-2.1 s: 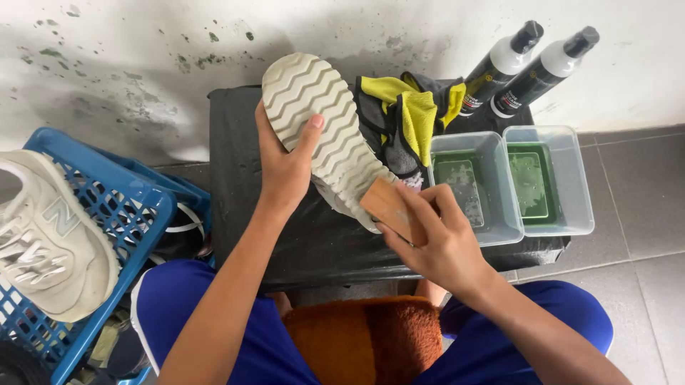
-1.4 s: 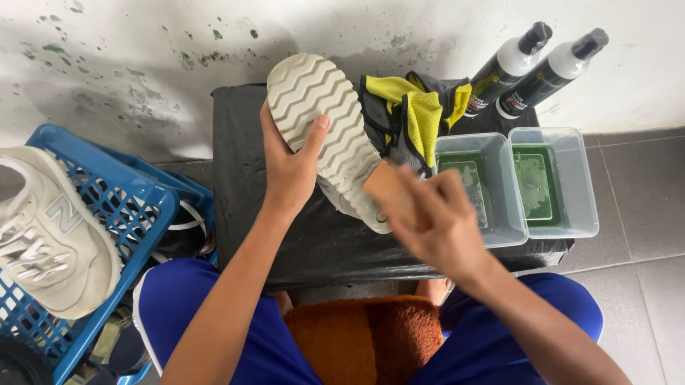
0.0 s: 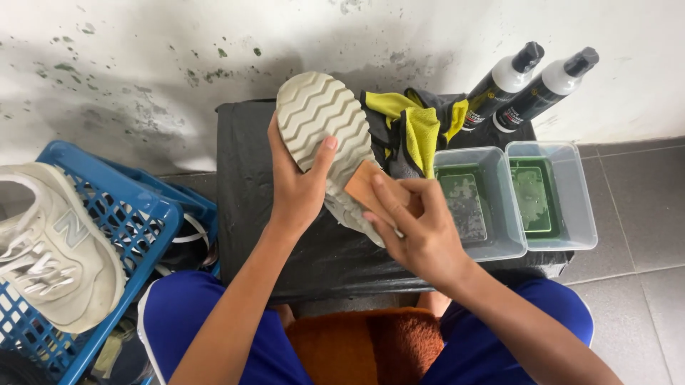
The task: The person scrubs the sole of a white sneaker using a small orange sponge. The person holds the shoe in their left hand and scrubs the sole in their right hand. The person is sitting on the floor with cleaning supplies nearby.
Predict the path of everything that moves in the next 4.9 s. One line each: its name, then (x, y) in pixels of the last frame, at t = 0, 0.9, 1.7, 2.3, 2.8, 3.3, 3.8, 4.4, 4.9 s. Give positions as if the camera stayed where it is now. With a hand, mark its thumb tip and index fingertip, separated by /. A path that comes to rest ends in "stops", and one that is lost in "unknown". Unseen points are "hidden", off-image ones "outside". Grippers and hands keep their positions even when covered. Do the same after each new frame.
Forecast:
small orange scrubbing block: (378, 195) (375, 194) (393, 176) (392, 179) (378, 202) (388, 191) (389, 210) (398, 230) (395, 235)
left hand: (330, 140)/(292, 103) (333, 142)/(296, 104) (336, 141)/(301, 103) (330, 139)/(294, 103) (322, 137)/(288, 108) (317, 131)/(288, 109) (312, 131)/(288, 113) (303, 123)/(286, 110) (302, 123)/(287, 109)
right hand: (375, 209)/(382, 169) (370, 211)/(380, 172) (376, 204)/(391, 165) (371, 205)/(389, 175) (367, 222)/(378, 188) (373, 216)/(384, 181) (376, 230)/(382, 194) (391, 245)/(396, 211) (390, 245)/(393, 211)

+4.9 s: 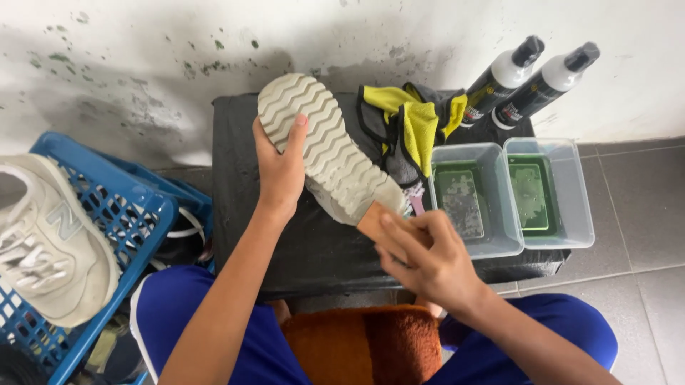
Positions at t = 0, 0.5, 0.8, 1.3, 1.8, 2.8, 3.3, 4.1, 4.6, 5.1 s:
small orange scrubbing block: (392, 232) (400, 217) (395, 223) (409, 214) (412, 217) (417, 217) (398, 230) (410, 195) (395, 208) (398, 200)
right hand: (387, 242)/(390, 208) (388, 241)/(390, 206) (388, 240)/(390, 206) (394, 239)/(396, 204) (399, 243)/(401, 206) (401, 241)/(407, 207) (390, 249)/(394, 213) (393, 217)/(403, 182) (387, 222)/(392, 187) (385, 218)/(395, 185)

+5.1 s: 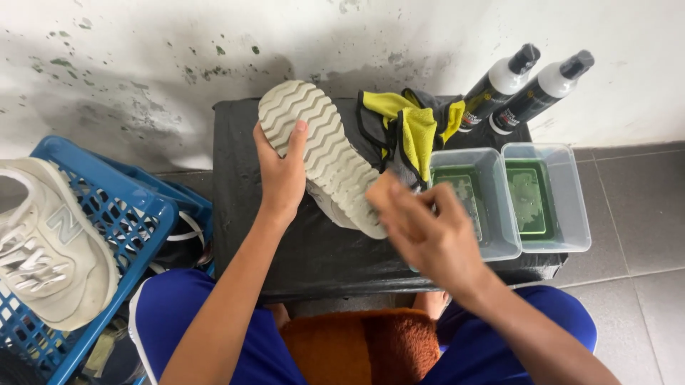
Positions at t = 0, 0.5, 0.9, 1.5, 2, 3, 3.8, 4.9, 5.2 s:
small orange scrubbing block: (397, 204) (401, 202) (395, 205) (403, 198) (390, 213) (394, 200) (374, 217) (395, 189) (390, 195)
left hand: (300, 124)/(282, 110) (300, 124)/(280, 110) (300, 125)/(279, 110) (300, 123)/(279, 110) (299, 127)/(279, 111) (304, 130)/(280, 113) (308, 131)/(280, 108) (316, 138)/(282, 109) (316, 139)/(287, 112)
right hand: (384, 222)/(394, 189) (386, 220)/(394, 188) (380, 227)/(387, 194) (385, 218)/(394, 184) (382, 227)/(388, 192) (379, 221)/(385, 188) (368, 230)/(373, 194) (380, 212)/(385, 178) (376, 219)/(380, 184)

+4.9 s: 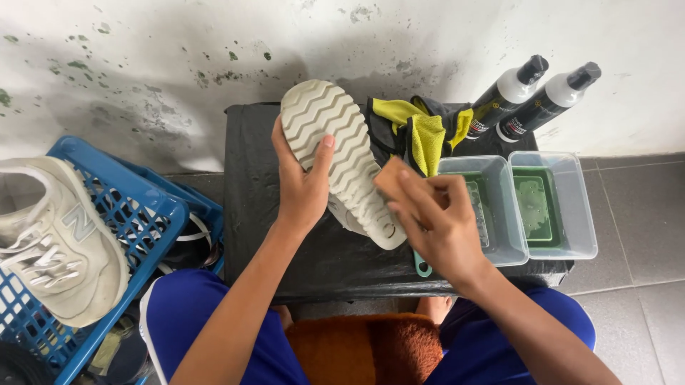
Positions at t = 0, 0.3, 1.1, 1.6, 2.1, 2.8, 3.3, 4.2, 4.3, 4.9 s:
white sneaker with zigzag sole: (340, 161) (341, 162) (342, 162) (345, 165) (350, 165) (350, 167) stops
small orange scrubbing block: (405, 191) (399, 197) (384, 217) (408, 196) (389, 218) (392, 208) (400, 199) (409, 176) (397, 187) (409, 176)
left hand: (327, 139)/(292, 109) (327, 140)/(297, 112) (331, 154)/(298, 114) (337, 157)/(303, 116) (343, 169)/(305, 115) (344, 171)/(307, 116) (346, 170)/(308, 115) stops
right hand: (389, 214)/(395, 181) (385, 220)/(390, 186) (379, 233)/(385, 194) (388, 219)/(399, 184) (384, 235)/(392, 197) (384, 230)/(391, 193) (388, 226)/(397, 189) (391, 203)/(402, 165) (383, 210)/(395, 173) (391, 199)/(403, 164)

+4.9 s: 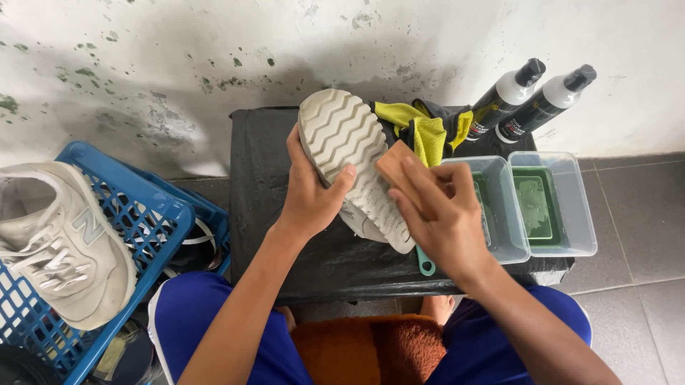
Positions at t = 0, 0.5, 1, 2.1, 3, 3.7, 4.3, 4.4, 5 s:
small orange scrubbing block: (408, 178) (380, 210) (396, 195) (396, 193) (379, 213) (377, 211) (397, 190) (384, 206) (394, 195)
right hand: (391, 200)/(402, 165) (372, 228)/(380, 190) (381, 218)/(390, 184) (384, 219)/(392, 179) (375, 231)/(381, 192) (374, 230)/(379, 189) (384, 215)/(394, 176) (376, 224)/(382, 189) (388, 212)/(393, 176)

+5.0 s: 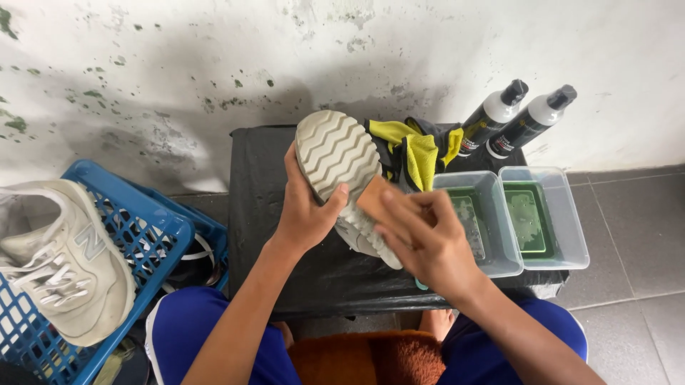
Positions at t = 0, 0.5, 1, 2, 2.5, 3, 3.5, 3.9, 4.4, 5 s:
small orange scrubbing block: (389, 210) (404, 194) (380, 225) (380, 229) (402, 203) (382, 229) (394, 211) (408, 208) (384, 232) (386, 229)
right hand: (384, 226)/(388, 191) (385, 220)/(394, 185) (374, 241)/(379, 204) (375, 247)/(380, 210) (385, 229)/(392, 194) (377, 245)/(381, 209) (383, 234)/(387, 199) (391, 230)/(397, 198) (379, 250)/(381, 217) (381, 248)/(385, 213)

